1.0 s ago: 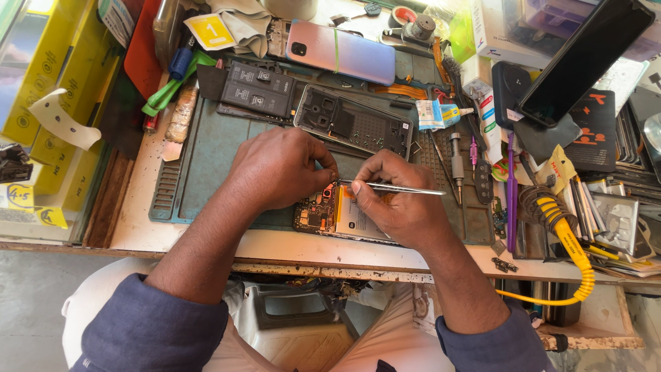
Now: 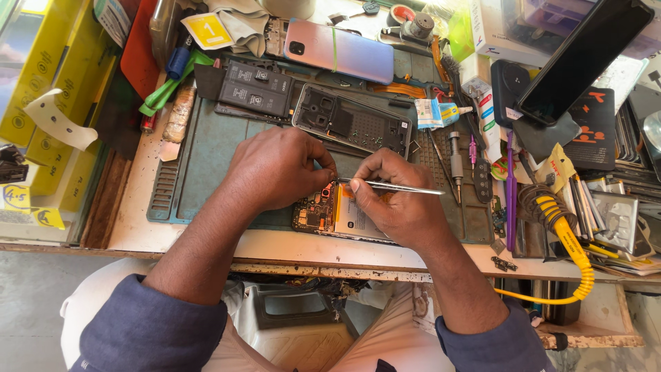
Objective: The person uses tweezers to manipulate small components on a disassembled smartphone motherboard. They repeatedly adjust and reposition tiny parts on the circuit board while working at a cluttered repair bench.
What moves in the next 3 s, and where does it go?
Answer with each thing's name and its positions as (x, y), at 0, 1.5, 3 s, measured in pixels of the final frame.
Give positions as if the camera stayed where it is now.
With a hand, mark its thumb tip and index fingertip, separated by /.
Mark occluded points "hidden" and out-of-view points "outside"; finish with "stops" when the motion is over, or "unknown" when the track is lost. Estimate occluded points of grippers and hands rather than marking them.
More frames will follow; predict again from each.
silver metal tweezers: (393, 187) (383, 194) (362, 213)
left hand: (328, 180)/(325, 172) (320, 174)/(324, 169) (300, 175)/(297, 164)
right hand: (353, 183)/(362, 183) (348, 186)/(348, 181) (344, 202)/(338, 192)

